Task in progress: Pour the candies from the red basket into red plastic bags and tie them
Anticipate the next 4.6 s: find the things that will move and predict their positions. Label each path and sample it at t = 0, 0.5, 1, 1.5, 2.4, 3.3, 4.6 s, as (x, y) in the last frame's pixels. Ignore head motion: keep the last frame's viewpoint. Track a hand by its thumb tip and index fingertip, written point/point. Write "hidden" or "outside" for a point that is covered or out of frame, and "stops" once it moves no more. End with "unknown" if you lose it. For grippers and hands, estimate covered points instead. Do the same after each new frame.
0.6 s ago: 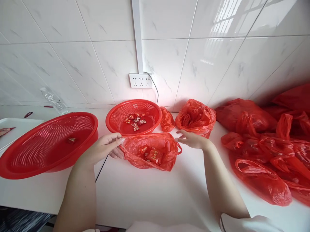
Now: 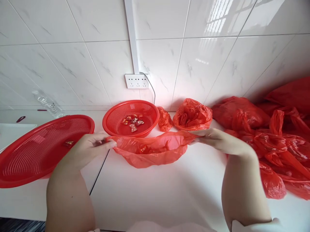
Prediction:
red plastic bag with candies: (151, 150) (155, 149) (148, 144) (151, 132) (158, 137) (173, 141) hidden
left hand: (116, 142)/(114, 144) (163, 142)/(163, 126) (154, 126)/(159, 136) (151, 131)/(158, 129) (147, 127)/(151, 126) (148, 138)/(151, 134) (149, 132)/(150, 132)
right hand: (197, 139)/(184, 135) (165, 124)/(162, 123) (162, 129)/(159, 127) (166, 124)/(157, 118) (174, 123)/(173, 119) (166, 140)/(166, 127) (165, 123)/(162, 116)

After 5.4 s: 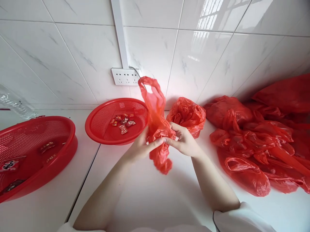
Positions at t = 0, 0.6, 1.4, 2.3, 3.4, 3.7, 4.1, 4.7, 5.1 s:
red plastic bag: (157, 128) (153, 134) (155, 193) (150, 168) (153, 158) (151, 164) (145, 169) (146, 172) (145, 183)
left hand: (163, 139)/(164, 129) (132, 130)/(130, 122) (145, 168)/(133, 175) (133, 158)/(124, 168) (144, 165)/(137, 155) (135, 175)/(141, 159) (128, 175)/(132, 172) (141, 174)/(145, 161) (139, 178)/(141, 185)
right hand: (163, 139)/(164, 136) (180, 143)/(180, 141) (191, 170)/(186, 176) (194, 154)/(178, 151) (184, 156)/(183, 158) (157, 163)/(155, 169) (162, 167)/(162, 163) (163, 172)/(151, 156) (159, 163)/(151, 164)

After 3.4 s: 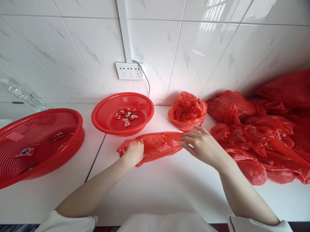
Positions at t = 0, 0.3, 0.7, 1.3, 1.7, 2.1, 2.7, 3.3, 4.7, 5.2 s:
red plastic mesh basket: (123, 114) (123, 114) (123, 114) (123, 114) (123, 114) (123, 114) (123, 114) (124, 107) (124, 102) (142, 107)
red plastic bag: (154, 146) (152, 152) (146, 156) (148, 159) (146, 167) (149, 166) (147, 157) (158, 168) (156, 155) (156, 155)
left hand: (146, 153)/(139, 145) (137, 162)/(143, 148) (131, 161)/(134, 159) (142, 160)/(147, 150) (141, 163)/(143, 169) (132, 178)/(148, 156) (130, 137)/(134, 138) (127, 135)/(127, 133) (131, 138)/(132, 135) (139, 142)/(143, 137)
right hand: (182, 144)/(181, 146) (158, 151)/(155, 157) (162, 155)/(162, 152) (163, 160)/(152, 146) (159, 150)/(152, 151) (172, 173)/(158, 148) (163, 155)/(156, 141) (160, 182)/(144, 163) (158, 140)/(156, 140) (151, 138)/(150, 134)

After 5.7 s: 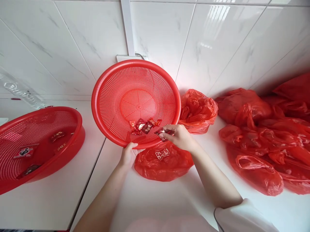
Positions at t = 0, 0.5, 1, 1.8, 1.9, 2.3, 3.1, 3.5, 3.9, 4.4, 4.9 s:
red plastic mesh basket: (136, 104) (132, 104) (153, 108) (139, 103) (139, 103) (140, 104) (138, 103) (137, 103) (152, 107) (138, 102) (139, 102)
dark red patterned candy: (161, 133) (158, 165) stops
dark red patterned candy: hidden hidden (151, 133) (157, 142) (159, 143) (172, 154) stops
small orange-red candy: hidden hidden hidden hidden hidden (158, 126) (157, 137) (162, 153) hidden hidden hidden
red and gold candy: hidden hidden hidden hidden hidden hidden hidden hidden (150, 132) (154, 137) (168, 166)
left hand: (138, 143)/(141, 138) (137, 142)/(140, 138) (145, 148)/(149, 142) (140, 144)/(143, 138) (140, 144)/(143, 139) (140, 144)/(144, 139) (139, 144)/(143, 138) (139, 144)/(142, 138) (144, 148)/(148, 138) (139, 144)/(142, 136) (139, 144)/(142, 137)
right hand: (161, 134)/(161, 137) (163, 144)/(156, 146) (151, 148)/(150, 132) (160, 144)/(150, 141) (161, 146)/(152, 143) (163, 137)/(161, 135) (158, 139)/(156, 138) (164, 149)/(161, 147) (151, 143)/(146, 135) (154, 141)/(153, 141) (158, 135)/(161, 141)

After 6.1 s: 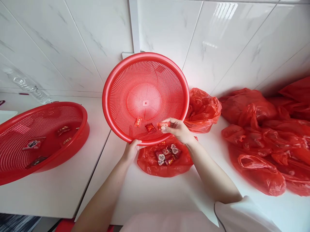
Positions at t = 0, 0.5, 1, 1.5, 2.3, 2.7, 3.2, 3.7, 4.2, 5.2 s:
red plastic mesh basket: (43, 141) (43, 141) (43, 141) (43, 141) (43, 141) (43, 141) (43, 141) (43, 141) (43, 141) (24, 145)
red plastic mesh basket: (146, 99) (145, 99) (155, 102) (165, 104) (147, 98) (156, 100) (139, 96) (141, 97) (133, 98) (196, 51)
orange-red wrapped candy: (164, 126) (169, 124) (169, 154) hidden hidden hidden hidden hidden hidden hidden
orange-red wrapped candy: (138, 122) (138, 122) (138, 122) (151, 145) (168, 153) (170, 159) (170, 159) (170, 159) hidden hidden
dark red square candy: (150, 127) (150, 127) (150, 127) (150, 127) (150, 127) (157, 131) (157, 131) (159, 130) (170, 160) (170, 160)
left hand: (143, 140)/(145, 136) (142, 140)/(145, 134) (147, 143)/(151, 135) (150, 147)/(154, 141) (143, 141)/(146, 137) (147, 143)/(150, 136) (140, 139)/(142, 134) (140, 139)/(143, 135) (137, 137)/(137, 138) (79, 149)/(58, 151)
right hand: (163, 128)/(161, 124) (166, 127)/(166, 116) (160, 132)/(155, 127) (156, 156)/(147, 144) (168, 149)/(166, 151) (155, 145)/(153, 128) (160, 134)/(158, 130) (162, 131)/(159, 128) (176, 141)/(167, 136) (212, 113)/(230, 101)

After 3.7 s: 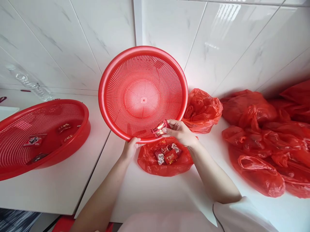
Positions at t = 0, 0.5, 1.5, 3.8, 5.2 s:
red plastic mesh basket: (44, 138) (44, 138) (26, 141) (129, 110) (129, 110)
red plastic mesh basket: (143, 95) (135, 96) (200, 50) (24, 145) (24, 145)
dark red square candy: (161, 128) (170, 159) (170, 159) hidden hidden
left hand: (141, 138)/(144, 133) (138, 136)/(138, 137) (80, 146)/(60, 148) (130, 143)/(129, 145) (172, 121)/(172, 128)
right hand: (163, 130)/(160, 127) (176, 140)/(168, 135) (214, 112)/(231, 101) (140, 167)/(131, 166) (173, 131)/(165, 118)

